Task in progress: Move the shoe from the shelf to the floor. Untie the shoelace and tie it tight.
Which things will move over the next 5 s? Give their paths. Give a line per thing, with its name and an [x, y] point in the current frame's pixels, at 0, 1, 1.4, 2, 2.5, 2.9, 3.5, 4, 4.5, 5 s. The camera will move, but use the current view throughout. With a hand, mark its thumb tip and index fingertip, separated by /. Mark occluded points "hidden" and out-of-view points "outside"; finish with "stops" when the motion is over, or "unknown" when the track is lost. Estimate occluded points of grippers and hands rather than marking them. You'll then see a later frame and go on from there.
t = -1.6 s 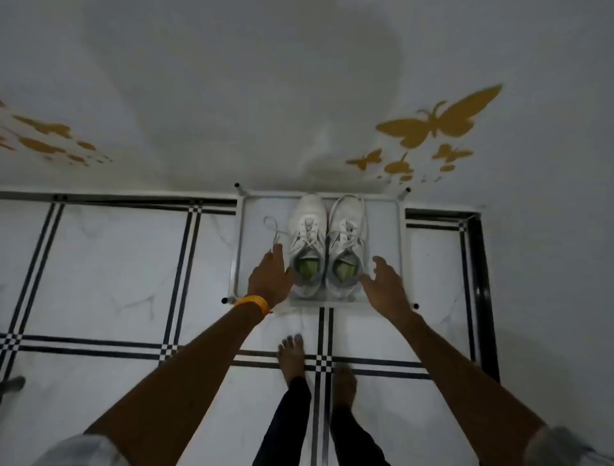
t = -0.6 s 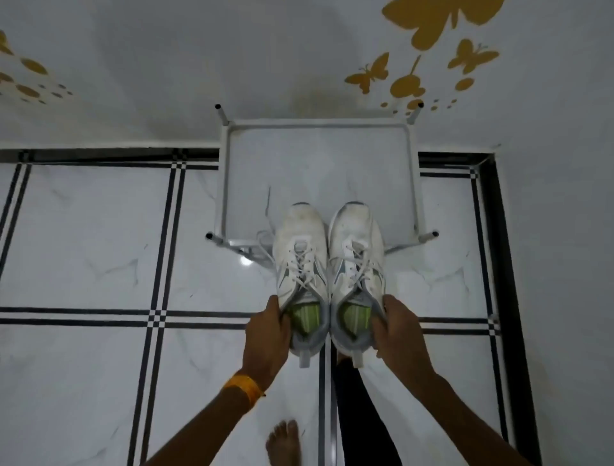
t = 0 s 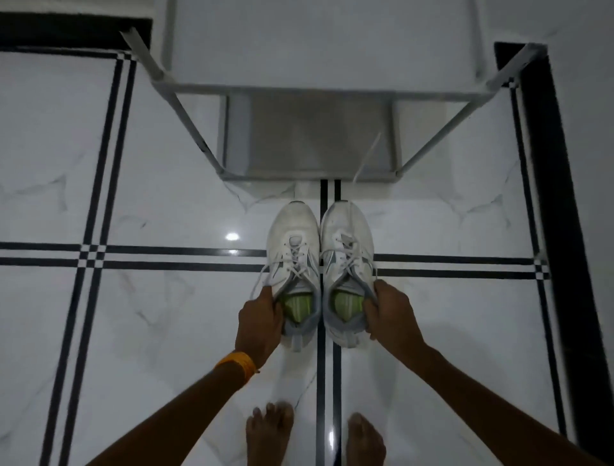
white sneaker with green insole: [295, 274] [304, 274] [305, 277] [304, 301] [303, 308] [299, 316] [304, 305] [303, 313] [304, 296] [305, 277]
left hand: [278, 295]/[276, 290] [293, 271]/[292, 274] [298, 268]/[285, 276] [290, 254]/[270, 274] [328, 239]/[307, 252] [309, 231]/[312, 247] [319, 243]/[307, 244] [319, 241]/[316, 248] [249, 236]/[247, 227] [279, 260]/[280, 246]
right hand: [367, 295]/[368, 300] [311, 265]/[315, 272] [327, 261]/[326, 265] [336, 247]/[330, 258] [330, 238]/[322, 225] [321, 239]/[317, 251] [328, 218]/[322, 219] [316, 265]/[317, 263] [384, 249]/[375, 250] [351, 262]/[358, 243]

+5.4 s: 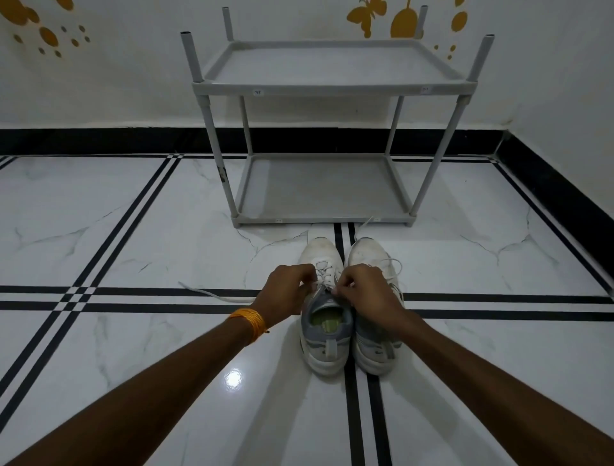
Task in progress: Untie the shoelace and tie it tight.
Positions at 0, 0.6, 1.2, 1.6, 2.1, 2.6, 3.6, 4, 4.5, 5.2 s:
left hand: [316, 286]/[314, 285] [302, 297]/[302, 287] [310, 249]/[316, 264] [312, 256]/[321, 263] [325, 267]/[312, 257] [326, 265]/[324, 269] [323, 268]/[325, 276] [322, 266]/[323, 273] [284, 273]/[279, 268] [283, 283]/[278, 274]
right hand: [337, 288]/[339, 294] [354, 289]/[352, 294] [345, 253]/[332, 258] [331, 265]/[322, 257] [328, 268]/[334, 262] [327, 270]/[328, 256] [331, 273]/[328, 261] [323, 269]/[328, 270] [365, 297]/[367, 295] [355, 286]/[364, 294]

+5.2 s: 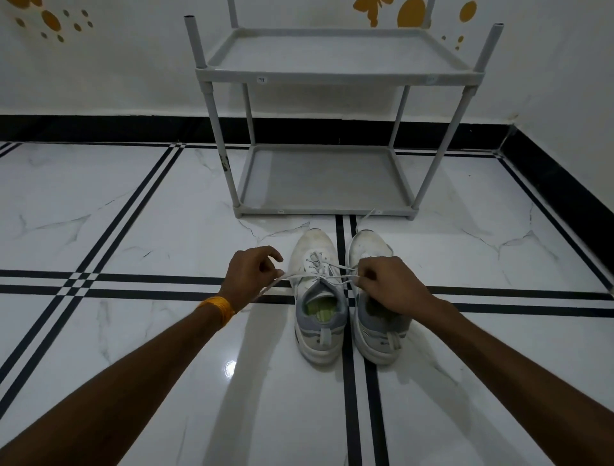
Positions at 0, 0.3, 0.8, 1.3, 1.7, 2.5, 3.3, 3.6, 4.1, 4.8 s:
white sneaker with green insole: [377, 299] [377, 299] [377, 299] [377, 299] [377, 299] [377, 299] [367, 293] stops
left hand: [284, 273]/[279, 264] [277, 263]/[278, 263] [268, 274]/[267, 275] [310, 280]/[307, 283] [312, 259]/[306, 275] [342, 259]/[336, 248] [316, 217]/[322, 222] [263, 230]/[241, 228] [355, 271]/[353, 274] [363, 288]/[352, 283]
right hand: [356, 276]/[364, 285] [363, 269]/[373, 278] [370, 282]/[374, 282] [341, 288]/[337, 283] [341, 289]/[337, 283] [399, 289]/[408, 278] [398, 281]/[393, 288] [402, 270]/[398, 280] [386, 276]/[386, 283] [371, 284]/[395, 286]

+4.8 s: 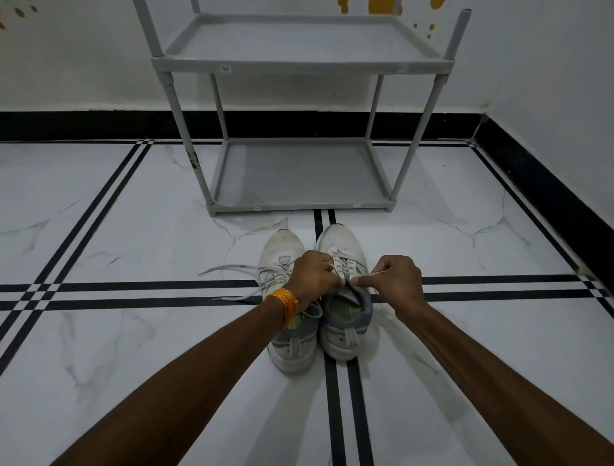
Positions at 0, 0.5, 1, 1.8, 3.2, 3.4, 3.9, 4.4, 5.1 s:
left hand: [342, 284]/[330, 280] [352, 224]/[330, 232] [366, 225]/[349, 226] [355, 226]/[362, 212] [267, 237]/[264, 235] [275, 251]/[269, 225] [337, 270]/[337, 271] [323, 276]/[324, 277] [339, 260]/[327, 271]
right hand: [350, 280]/[374, 280] [389, 206]/[415, 228] [364, 194]/[364, 194] [373, 139]/[361, 156] [429, 233]/[425, 237] [411, 260]/[410, 259] [354, 279]/[361, 278] [381, 284]/[376, 284] [372, 253]/[371, 268]

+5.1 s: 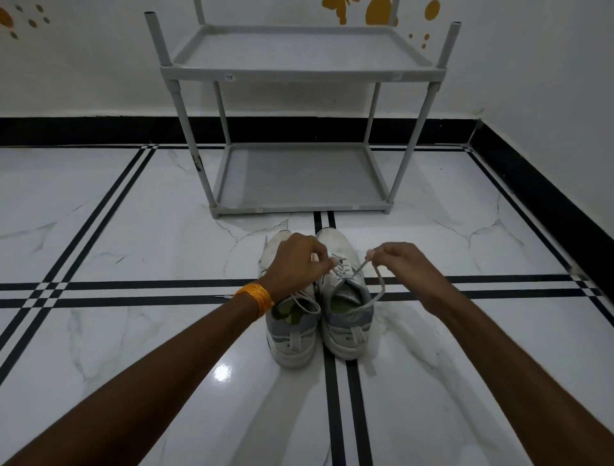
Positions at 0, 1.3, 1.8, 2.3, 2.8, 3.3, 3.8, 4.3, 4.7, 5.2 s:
left hand: [338, 258]/[326, 268] [353, 259]/[349, 259] [351, 260]/[344, 254] [349, 256]/[347, 259] [347, 254]/[348, 262] [303, 250]/[293, 255] [295, 252]/[290, 250] [295, 248]/[290, 246] [339, 274]/[343, 267] [344, 264]/[334, 270]
right hand: [369, 251]/[368, 265] [352, 262]/[358, 255] [352, 267]/[347, 256] [359, 257]/[356, 261] [353, 262]/[359, 264] [398, 286]/[401, 294] [397, 290]/[400, 299] [390, 293]/[391, 304] [342, 280]/[356, 277] [358, 288]/[359, 275]

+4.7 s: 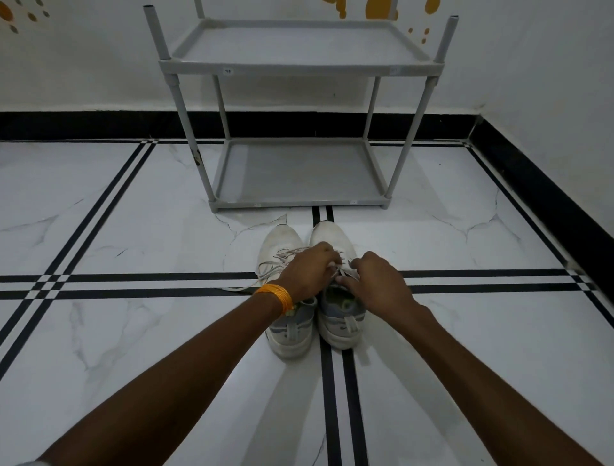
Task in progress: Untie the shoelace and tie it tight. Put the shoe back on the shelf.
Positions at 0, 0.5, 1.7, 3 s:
white sneaker with green insole: [286, 292] [286, 292] [285, 290] outside
white sneaker with green insole: [338, 284] [336, 287] [336, 290] outside
left hand: [336, 267]/[339, 260] [340, 257]/[330, 263] [285, 302]/[259, 286] outside
right hand: [339, 273]/[353, 270] [354, 281]/[355, 269] [348, 298]/[356, 297] outside

